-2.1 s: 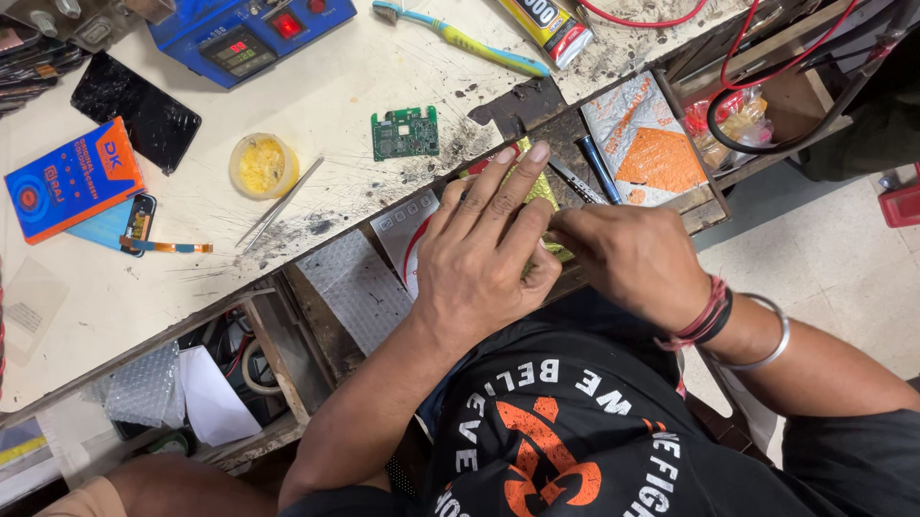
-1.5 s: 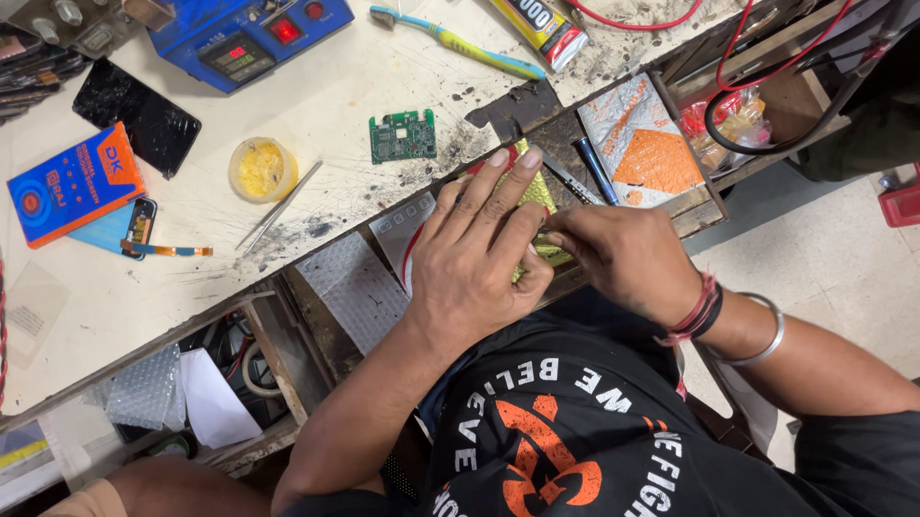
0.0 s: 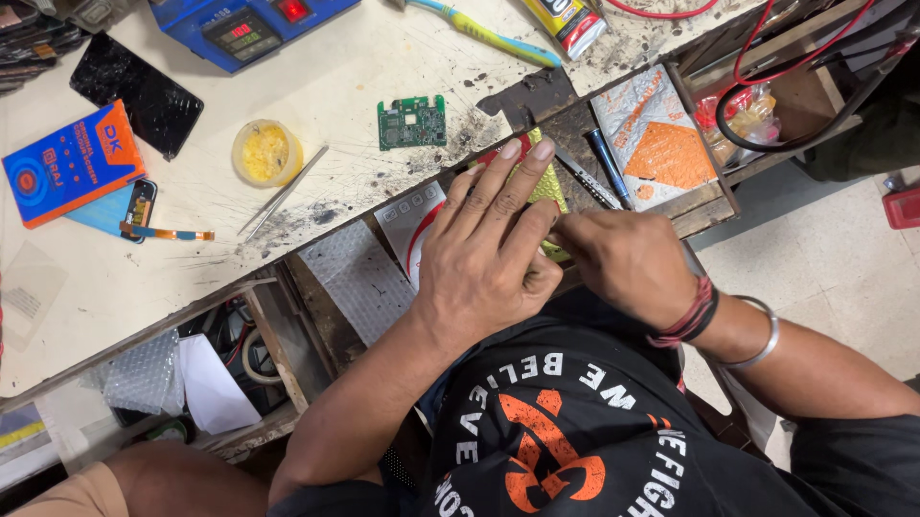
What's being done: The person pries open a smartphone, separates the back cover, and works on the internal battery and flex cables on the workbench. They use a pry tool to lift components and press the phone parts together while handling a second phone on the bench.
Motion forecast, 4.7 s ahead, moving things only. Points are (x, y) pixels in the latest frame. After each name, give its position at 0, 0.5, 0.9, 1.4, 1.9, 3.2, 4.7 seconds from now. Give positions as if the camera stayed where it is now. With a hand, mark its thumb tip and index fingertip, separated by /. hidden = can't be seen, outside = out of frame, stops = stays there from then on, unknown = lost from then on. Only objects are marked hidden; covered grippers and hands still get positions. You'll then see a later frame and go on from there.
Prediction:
black smartphone: hidden hidden hidden hidden hidden (506, 215) (516, 233)
white utility knife: hidden hidden (560, 229) (455, 69) (471, 106) stops
left hand: (531, 237)/(542, 206) (529, 242)/(540, 212) (526, 237)/(534, 212) (533, 225)/(525, 220) (540, 229)/(497, 216) (470, 249)/(533, 190) (471, 263)/(541, 204)
right hand: (564, 242)/(566, 232) (555, 245)/(556, 231) (572, 247)/(568, 228) (452, 79)/(449, 49) (540, 232)/(541, 213) (503, 254)/(523, 216) (518, 251)/(536, 243)

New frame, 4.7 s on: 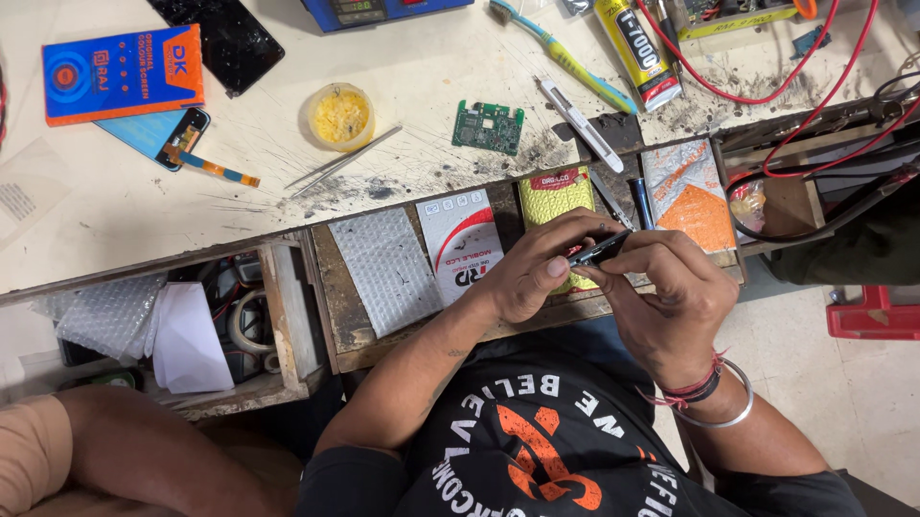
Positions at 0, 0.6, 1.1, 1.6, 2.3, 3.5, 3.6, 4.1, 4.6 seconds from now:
right hand: (589, 266)/(614, 262) (594, 272)/(616, 272) (598, 274)/(618, 274) (585, 277)/(608, 246) (591, 273)/(610, 264) (594, 276)/(605, 274) (594, 277)/(604, 275) (596, 285)/(604, 278) (592, 284)/(600, 269)

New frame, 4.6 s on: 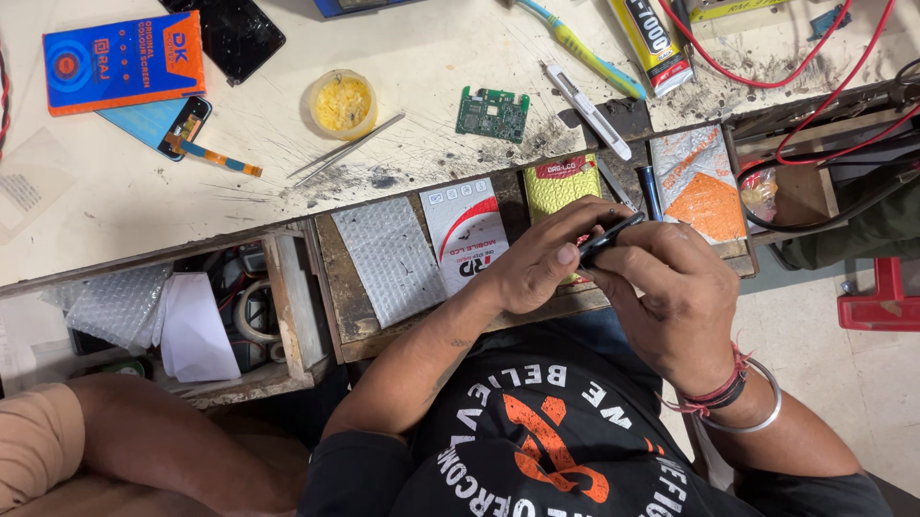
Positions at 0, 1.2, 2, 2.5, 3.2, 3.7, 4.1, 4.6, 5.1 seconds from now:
black smartphone: (609, 237) (601, 232) (602, 234) (596, 233) (595, 230) (588, 219) (586, 218) (584, 218) (574, 217)
left hand: (571, 252)/(624, 214) (557, 250)/(618, 207) (560, 252)/(618, 211) (540, 251)/(614, 209) (548, 250)/(613, 203) (540, 240)/(598, 196) (545, 236)/(598, 198) (539, 233)/(598, 204) (531, 217)/(598, 209)
right hand: (597, 274)/(605, 259) (566, 279)/(582, 256) (564, 278)/(578, 258) (571, 279)/(569, 257) (574, 269)/(573, 251) (584, 273)/(574, 263) (593, 282)/(579, 274) (594, 288)/(587, 284) (580, 307)/(587, 294)

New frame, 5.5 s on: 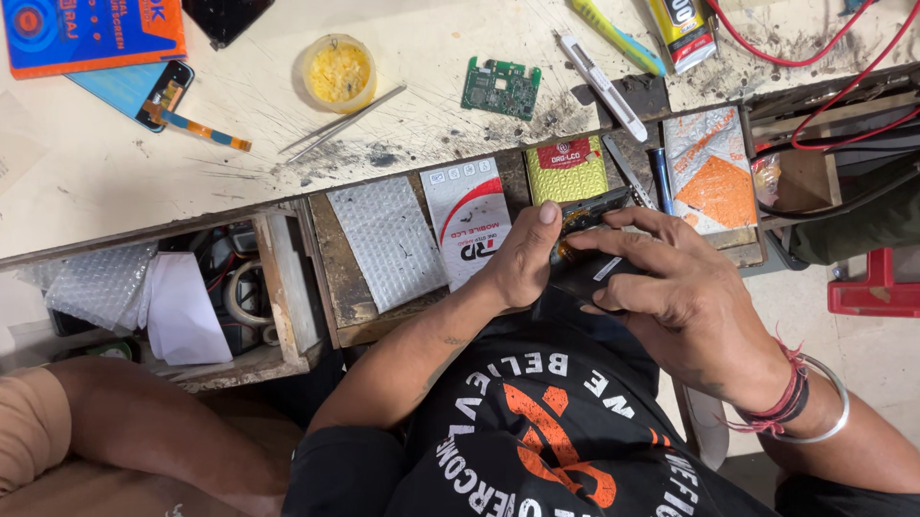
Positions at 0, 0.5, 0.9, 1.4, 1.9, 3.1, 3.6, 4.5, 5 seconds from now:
black smartphone: (589, 213) (576, 268) (574, 272) (508, 230) (499, 247) (544, 314) (539, 313) (552, 327) (547, 324)
black phone cover panel: (589, 279) (578, 318) (580, 321) (550, 278) (546, 274) (575, 340) (578, 341) (585, 360) (579, 354)
left hand: (549, 205)/(602, 232) (548, 290)/(590, 287) (574, 316)/(592, 281) (528, 260)/(531, 211) (515, 296)/(539, 213) (539, 368)/(578, 302) (532, 364)/(569, 300) (542, 383)/(590, 310) (539, 383)/(579, 315)
right hand: (595, 316)/(607, 305) (619, 340)/(618, 330) (597, 324)/(596, 293) (558, 325)/(568, 278) (546, 318)/(571, 243) (557, 363)/(589, 328) (562, 369)/(587, 328) (561, 373)/(604, 350) (562, 383)/(586, 344)

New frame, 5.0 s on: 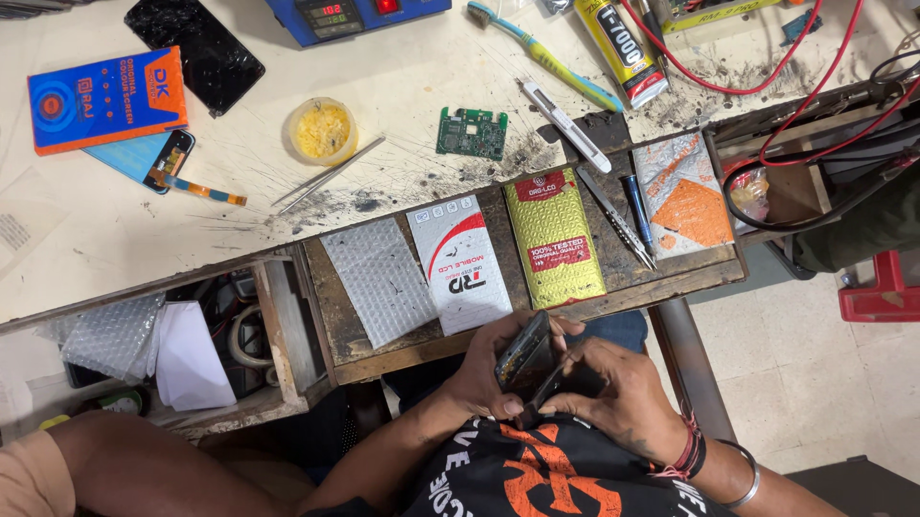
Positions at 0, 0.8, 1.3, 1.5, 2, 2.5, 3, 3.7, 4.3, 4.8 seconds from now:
black smartphone: (525, 352) (535, 368) (532, 370) (536, 376) (520, 351) (508, 338) (478, 273) (467, 230) (460, 235) (446, 238)
black phone cover panel: (563, 379) (572, 402) (570, 396) (572, 405) (551, 387) (545, 379) (523, 314) (516, 273) (513, 274) (500, 273)
left hand: (516, 410)/(557, 341) (525, 426)/(567, 351) (525, 433)/(563, 358) (523, 438)/(566, 366) (507, 405)/(552, 335) (497, 394)/(543, 316) (473, 326)/(508, 260) (461, 281)/(500, 217) (459, 293)/(486, 220) (450, 294)/(475, 217)
right hand: (549, 409)/(570, 369) (555, 407)/(580, 392) (548, 423)/(563, 368) (552, 416)/(570, 379) (546, 412)/(571, 373) (539, 413)/(557, 376) (532, 361)/(547, 328) (522, 327)/(527, 307) (521, 320)/(528, 298) (517, 334)/(517, 307)

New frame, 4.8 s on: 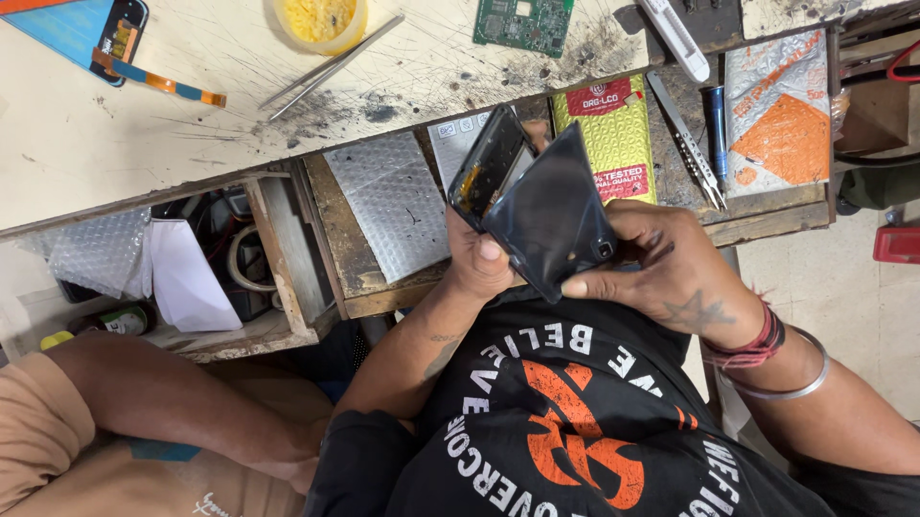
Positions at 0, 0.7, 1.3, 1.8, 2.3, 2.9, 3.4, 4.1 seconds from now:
black smartphone: (489, 167) (497, 175) (483, 174) (490, 181) (493, 198) (481, 230) (603, 200) (629, 222)
black phone cover panel: (551, 214) (551, 220) (544, 215) (547, 219) (562, 227) (557, 230) (632, 252) (663, 245)
left hand: (494, 245)/(525, 138) (495, 253)/(527, 140) (491, 256)/(518, 141) (498, 263)/(513, 143) (504, 276)/(507, 143) (540, 288)/(492, 168) (410, 280)/(574, 173) (599, 236)/(629, 160)
right hand: (567, 291)/(567, 256) (551, 300)/(549, 258) (549, 297)/(567, 248) (544, 302)/(552, 243) (557, 295)/(565, 240) (569, 272)/(593, 181) (702, 215)/(716, 190) (689, 271)/(681, 208)

